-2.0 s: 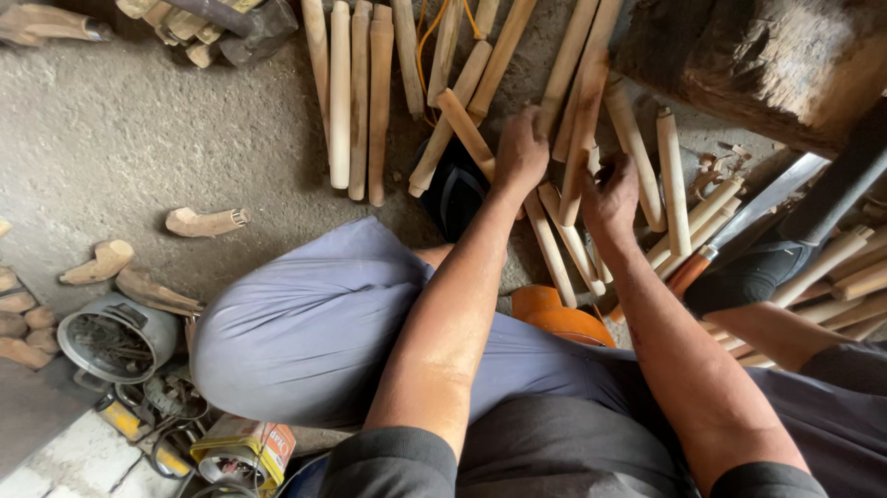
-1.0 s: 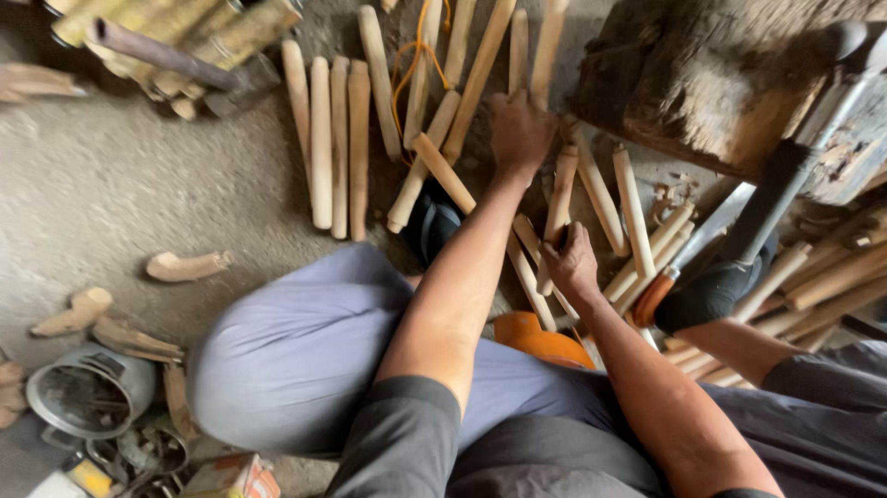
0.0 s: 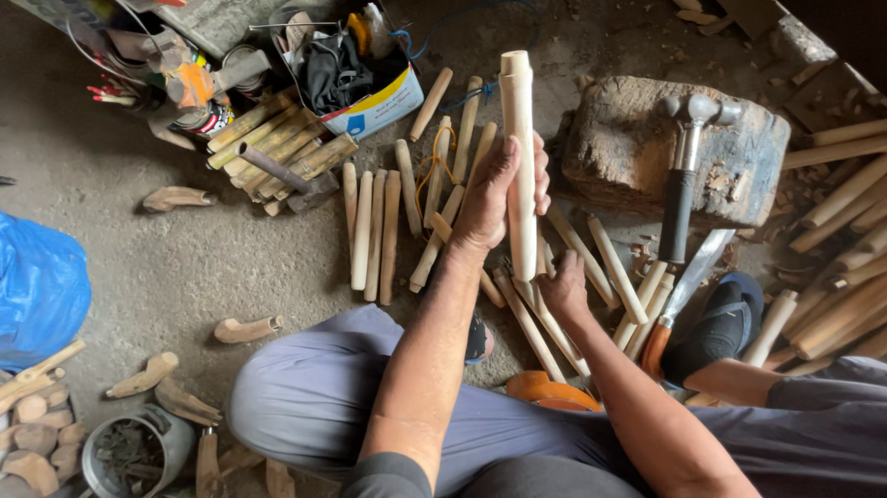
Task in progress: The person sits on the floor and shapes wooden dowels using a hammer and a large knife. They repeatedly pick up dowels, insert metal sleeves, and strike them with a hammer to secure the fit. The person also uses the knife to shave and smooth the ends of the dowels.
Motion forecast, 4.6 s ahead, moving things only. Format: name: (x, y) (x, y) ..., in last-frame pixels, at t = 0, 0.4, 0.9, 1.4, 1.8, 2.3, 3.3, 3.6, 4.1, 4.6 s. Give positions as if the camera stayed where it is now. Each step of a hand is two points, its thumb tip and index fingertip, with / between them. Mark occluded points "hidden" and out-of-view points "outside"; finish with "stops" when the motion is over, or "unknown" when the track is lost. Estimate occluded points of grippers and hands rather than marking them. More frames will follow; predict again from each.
metal sleeve: hidden (672, 133) (666, 161) (621, 194) hidden hidden (559, 299) (559, 307) (566, 308) (559, 296)
pale wooden dowel: (520, 166) (540, 174) (580, 193) (569, 222) (513, 206) (509, 236) stops
bunch of wooden dowels: (370, 231) (370, 231) (370, 231) (370, 231) (370, 231) (370, 231) (359, 211) (370, 209) (390, 202) (404, 180)
left hand: (512, 139)/(542, 145) (554, 162)/(576, 144) (573, 222)/(587, 177) (563, 250)/(576, 203) (518, 197)/(515, 198) (483, 217)/(468, 202) (382, 253)/(343, 238) (389, 245)/(364, 237) (411, 233)/(389, 228) (420, 218)/(425, 216)
right hand: (540, 273)/(558, 255) (660, 151)/(675, 110) (659, 187)/(667, 132) (620, 209)/(619, 179) (629, 259)/(630, 233) (575, 293)/(579, 270) (557, 312)/(559, 285) (557, 324)/(560, 293) (559, 326)/(565, 298) (559, 311)/(554, 289)

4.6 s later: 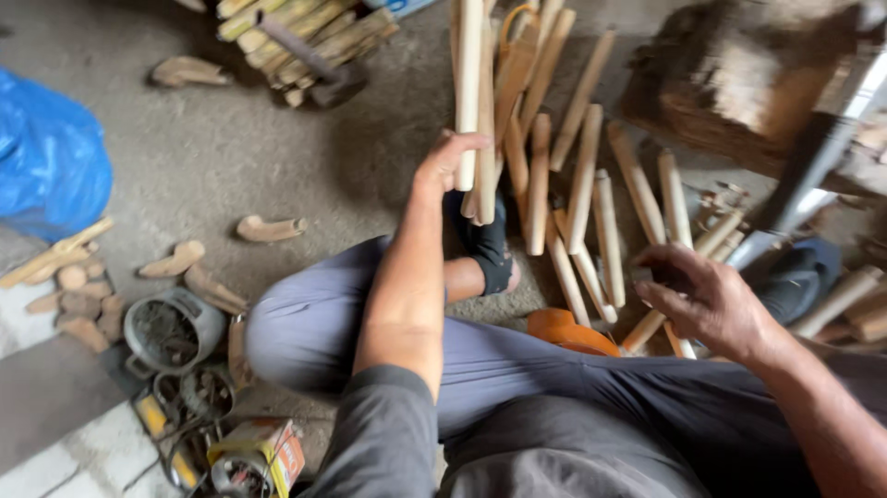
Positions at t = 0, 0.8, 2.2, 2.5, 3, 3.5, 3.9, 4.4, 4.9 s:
bunch of wooden dowels: (478, 90) (857, 224) (704, 159) (645, 146) (645, 145) (664, 114) (686, 120) (702, 147) (677, 182)
tan wooden dowel: hidden hidden (796, 251) (777, 280) stops
left hand: (490, 142)/(493, 139) (785, 320)/(837, 257) (721, 250)/(746, 196) (679, 204)/(686, 145) (676, 201)/(682, 136) (706, 228)/(712, 159) (708, 225)/(718, 183) (728, 233)/(728, 201) (703, 192)/(692, 174)
right hand: (645, 294)/(643, 264) (837, 287)/(848, 251) (877, 310)/outside outside (773, 313)/(774, 268) (748, 314)/(757, 278) (761, 319)/(765, 280) (767, 325)/(759, 274) (747, 321)/(768, 284)

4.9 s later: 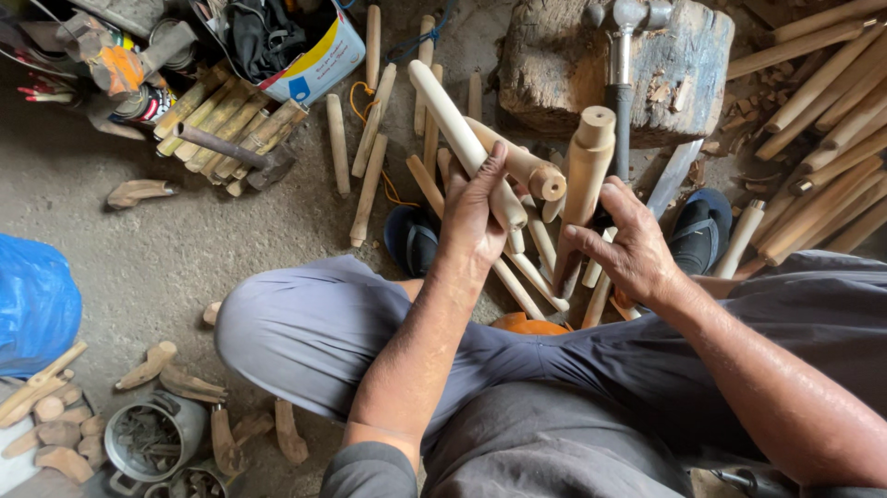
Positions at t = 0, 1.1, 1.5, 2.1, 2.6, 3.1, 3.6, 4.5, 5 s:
metal sleeve: hidden hidden hidden hidden hidden (624, 212) (673, 176) (662, 209) (659, 224)
bunch of wooden dowels: (485, 152) (635, 191) (606, 198) (598, 195) (573, 201) (574, 206) (564, 245) (567, 249) (563, 257)
left hand: (494, 150)/(496, 144) (605, 259)/(609, 179) (593, 237)/(596, 179) (586, 239)/(593, 186) (578, 233)/(589, 194) (578, 230)/(592, 213) (580, 251)/(600, 242) (588, 264)/(603, 253) (585, 275)/(604, 264)
right hand: (568, 231)/(576, 201) (646, 197)/(635, 165) (617, 216)/(619, 188) (604, 220)/(598, 189) (608, 204)/(600, 181) (620, 224)/(619, 187) (665, 203)/(676, 151) (663, 233)/(655, 188) (662, 240)/(670, 194)

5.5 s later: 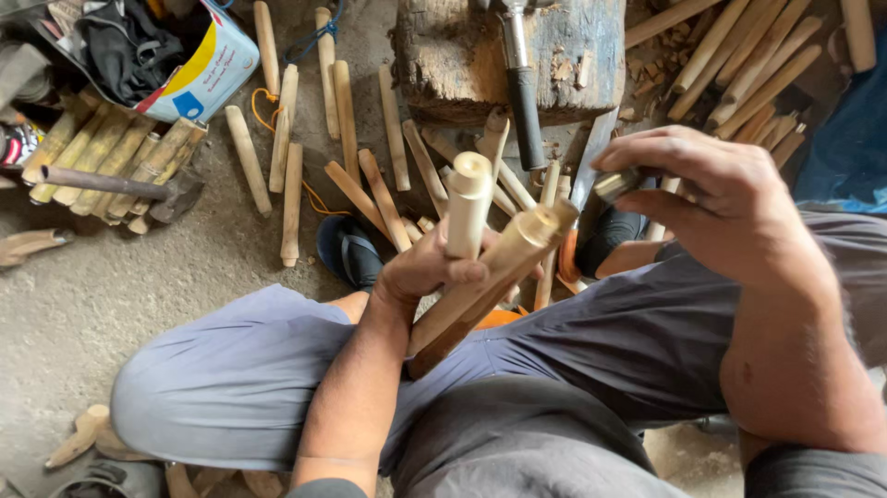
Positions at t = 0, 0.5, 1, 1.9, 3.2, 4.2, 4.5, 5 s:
metal sleeve: (615, 184) (572, 202) (573, 197) (677, 143) hidden hidden (432, 187) (460, 161)
pale wooden dowel: (424, 166) (424, 166) (424, 166) (424, 166) (424, 166) (312, 202) (265, 193) (316, 201)
bunch of wooden dowels: (478, 263) (473, 253) (456, 259) (330, 192) (314, 211) (234, 193) stops
left hand: (473, 274)/(508, 259) (474, 267)/(515, 252) (484, 259)/(510, 240) (304, 146)/(319, 124) (330, 190)/(320, 204) (373, 182)/(380, 157) (360, 163)/(374, 136) (418, 206)/(432, 157)
right hand: (617, 205)/(607, 161) (584, 224)/(566, 180) (569, 227)/(556, 180) (660, 157)/(655, 134) (470, 261)/(482, 250) (401, 251)/(409, 241) (425, 198)/(421, 177) (460, 186)/(459, 147)

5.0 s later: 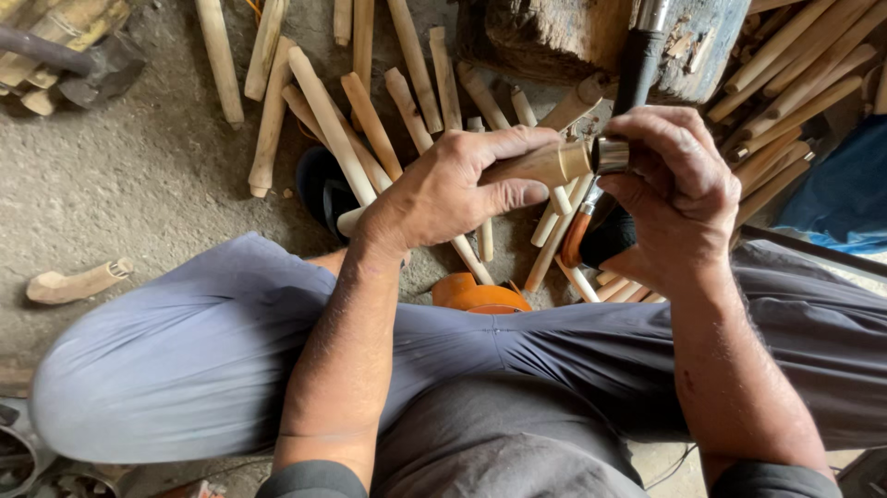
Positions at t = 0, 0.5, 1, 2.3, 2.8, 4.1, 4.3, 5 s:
metal sleeve: (610, 155) (600, 182) (587, 155) hidden hidden (577, 128) (587, 138) (579, 165)
pale wooden dowel: (478, 184) (471, 198) (469, 194) (345, 124) (399, 143) (468, 145) (475, 148) (500, 165)
light brown wooden dowel: (468, 256) (468, 256) (468, 256) (464, 174) (460, 180) (477, 193) (485, 199) (543, 182)
left hand: (542, 197)/(556, 135) (565, 216)/(580, 152) (541, 204)/(560, 134) (382, 90)/(368, 63) (450, 133)/(442, 76) (502, 194)/(513, 154) (504, 206)/(520, 166) (538, 223)/(540, 180)
right hand: (595, 185)/(617, 139) (577, 201)/(603, 157) (587, 172)/(594, 146) (455, 233)/(448, 220) (464, 241)/(456, 229) (566, 165)/(561, 105) (577, 171)/(575, 113) (577, 198)/(574, 143)

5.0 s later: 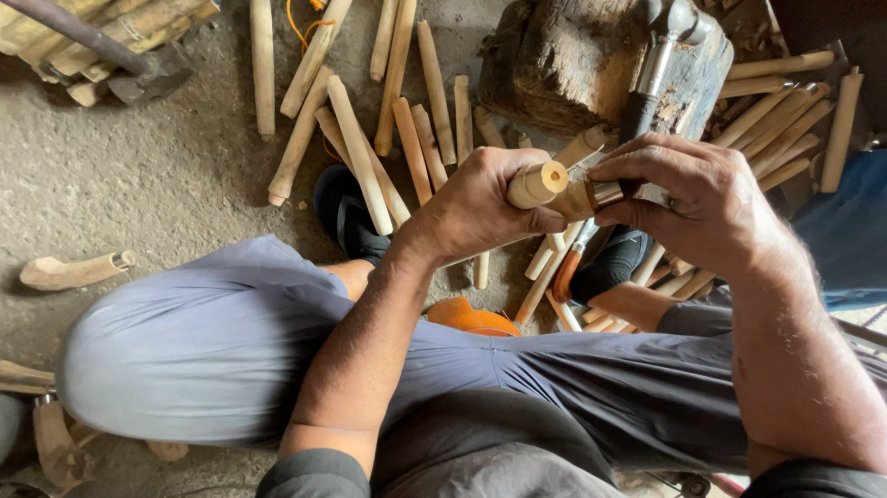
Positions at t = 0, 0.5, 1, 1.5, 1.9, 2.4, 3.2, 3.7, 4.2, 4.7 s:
metal sleeve: (604, 191) (618, 170) (525, 49) (462, 22) (459, 7) (630, 209) (583, 163) (562, 163) (557, 179) (547, 185)
pale wooden dowel: (527, 188) (585, 188) (720, 216) (666, 184) (638, 167) (597, 235) (468, 130) (430, 117) (432, 128) (432, 128)
light brown wooden dowel: (568, 205) (625, 268) (667, 226) (715, 197) (782, 199) (701, 243) (441, 42) (422, 27) outside outside
long golden wooden dowel: (395, 76) (395, 76) (395, 76) (395, 76) (395, 76) (395, 76) (395, 76) (395, 76) (382, 50) (420, 69)
left hand: (569, 236)/(568, 201) (571, 217)/(575, 186) (516, 118)/(524, 77) (477, 93)/(477, 41) (470, 80)/(466, 28) (594, 252)/(602, 195) (529, 180)/(524, 149) (460, 128)/(431, 111) (392, 84)/(354, 50) (425, 104)/(414, 84)
right hand: (600, 219)/(602, 171) (623, 208)/(630, 131) (528, 269)/(530, 246) (519, 292)/(522, 246) (519, 285)/(523, 235) (604, 220)/(627, 192) (581, 173)/(588, 138) (553, 187)/(556, 141) (556, 202)/(553, 154) (545, 206)/(541, 162)

